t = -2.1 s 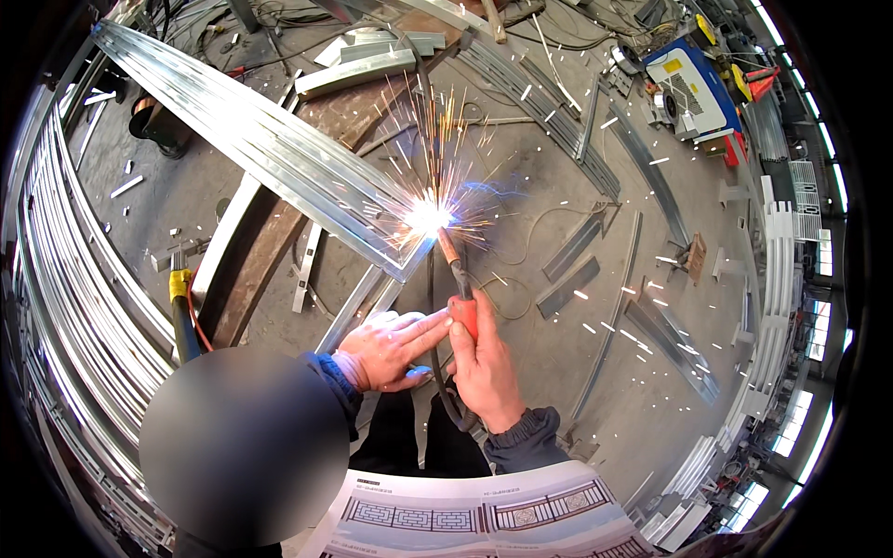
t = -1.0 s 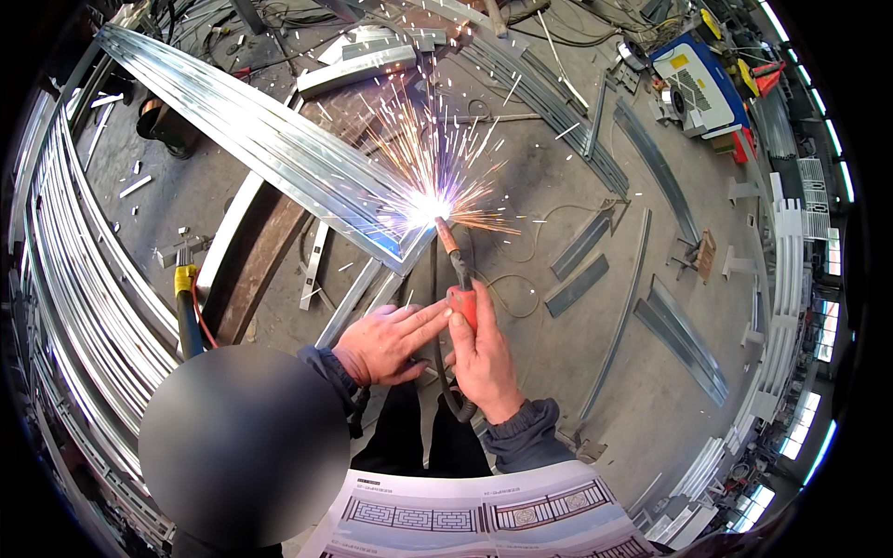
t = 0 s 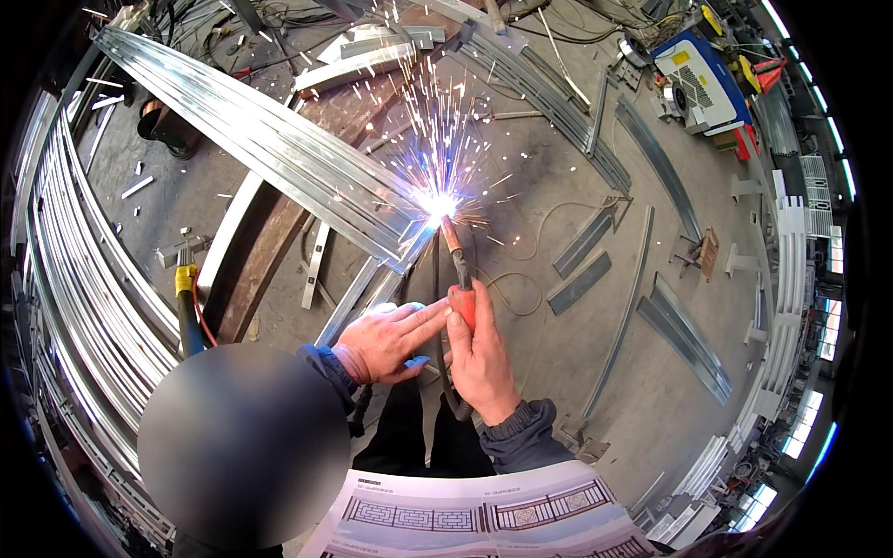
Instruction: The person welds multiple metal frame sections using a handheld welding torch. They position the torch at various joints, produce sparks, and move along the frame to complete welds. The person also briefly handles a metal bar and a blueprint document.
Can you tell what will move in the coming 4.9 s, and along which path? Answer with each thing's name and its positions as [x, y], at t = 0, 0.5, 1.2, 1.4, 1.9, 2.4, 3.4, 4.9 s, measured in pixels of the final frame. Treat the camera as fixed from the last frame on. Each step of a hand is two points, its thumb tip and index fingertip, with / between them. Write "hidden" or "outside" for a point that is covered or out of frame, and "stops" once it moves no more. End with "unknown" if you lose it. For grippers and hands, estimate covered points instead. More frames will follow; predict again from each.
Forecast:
red-handled welding torch: [463, 287] [465, 288] [463, 328] [453, 347] [437, 343] [433, 339] stops
left hand: [419, 364]/[448, 306] [421, 362]/[451, 306] [418, 360]/[451, 316] [411, 364]/[444, 326] [396, 366]/[424, 321] [396, 364]/[421, 319] [401, 362]/[413, 309] [394, 363]/[411, 309]
right hand: [454, 313]/[470, 281] [456, 314]/[472, 281] [458, 363]/[470, 324] [450, 380]/[462, 342] [434, 376]/[444, 339] [430, 374]/[443, 335] stops

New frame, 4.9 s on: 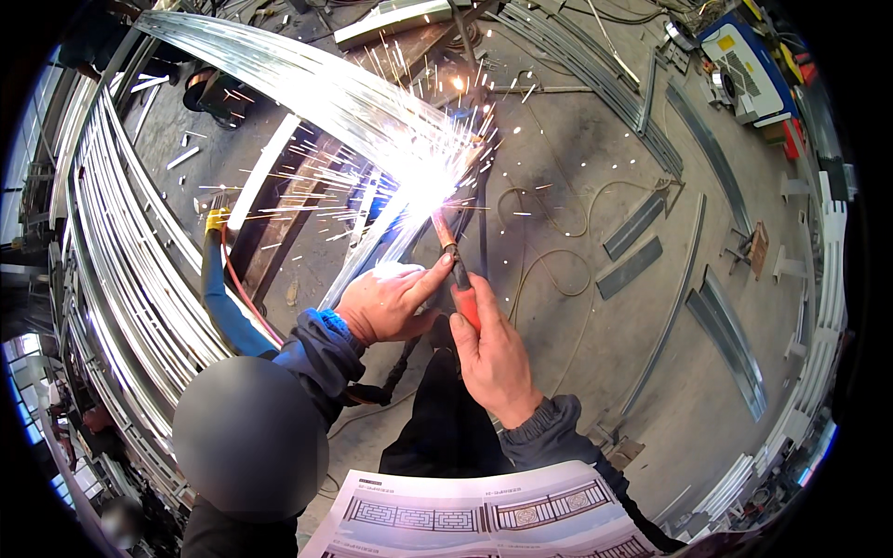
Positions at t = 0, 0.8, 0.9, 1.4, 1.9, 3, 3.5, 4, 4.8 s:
red-handled welding torch: [462, 279] [464, 285] [461, 287] [453, 292] [442, 285] stops
left hand: [422, 315]/[444, 251] [422, 315]/[450, 259] [419, 316]/[450, 263] [414, 309]/[460, 276] [398, 309]/[445, 268] [391, 311]/[431, 265] [391, 309]/[435, 263] [393, 309]/[436, 262] [387, 312]/[428, 262]
right hand: [454, 320]/[475, 274] [455, 323]/[475, 279] [454, 324]/[473, 281] [448, 323]/[455, 290] [439, 319]/[443, 287] [434, 316]/[445, 281] stops

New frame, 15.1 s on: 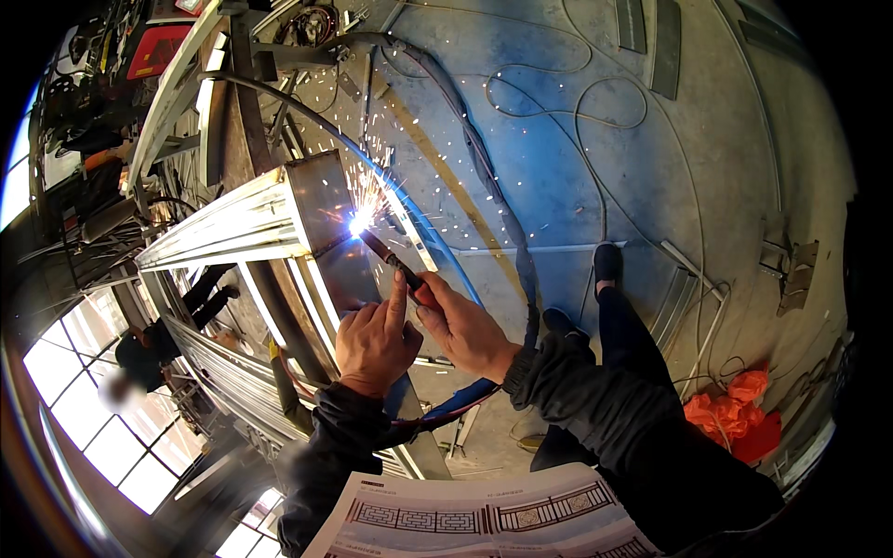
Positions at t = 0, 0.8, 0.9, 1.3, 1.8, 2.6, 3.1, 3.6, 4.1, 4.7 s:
red-handled welding torch: [412, 279] [459, 243] [404, 297] [376, 338] [389, 322] stops
left hand: [400, 325]/[400, 269] [425, 317]/[422, 299] [427, 317]/[422, 304] [407, 346]/[355, 312] [399, 350]/[344, 305] stops
right hand: [421, 313]/[421, 276] [508, 310]/[438, 320] [427, 375]/[411, 312] [379, 389]/[401, 333] [388, 352]/[409, 344] [382, 352]/[407, 334] [380, 352]/[405, 345] [378, 354]/[404, 346] [382, 353]/[408, 344] [385, 354]/[408, 347]

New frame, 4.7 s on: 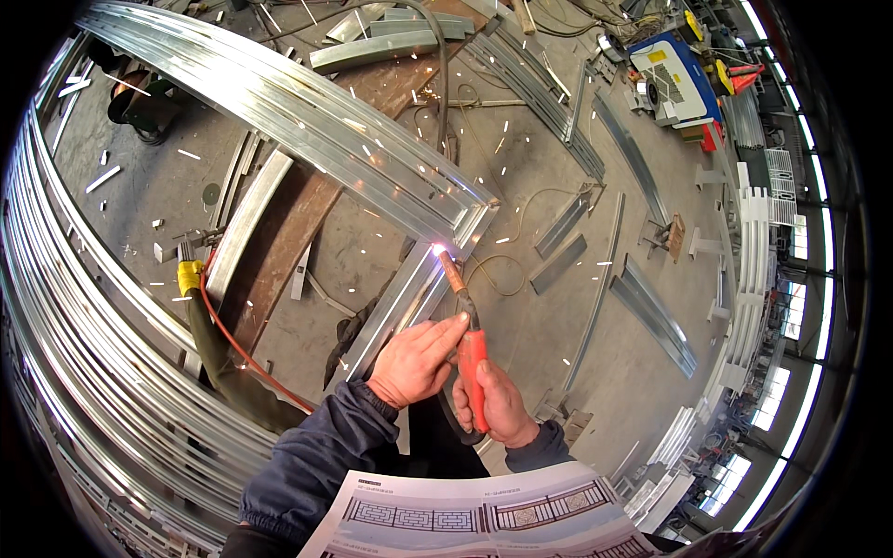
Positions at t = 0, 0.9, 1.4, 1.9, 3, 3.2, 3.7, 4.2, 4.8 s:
red-handled welding torch: [472, 340] [488, 341] [444, 329] [373, 320] [377, 317] stops
left hand: [444, 361]/[465, 313] [447, 364]/[470, 314] [436, 425]/[407, 360] [358, 383]/[366, 352] [357, 379]/[369, 345] stops
right hand: [483, 359]/[451, 362] [496, 363]/[473, 345] [419, 377]/[443, 311] [341, 352]/[392, 307] [341, 343]/[394, 306] [342, 343]/[397, 303] stops

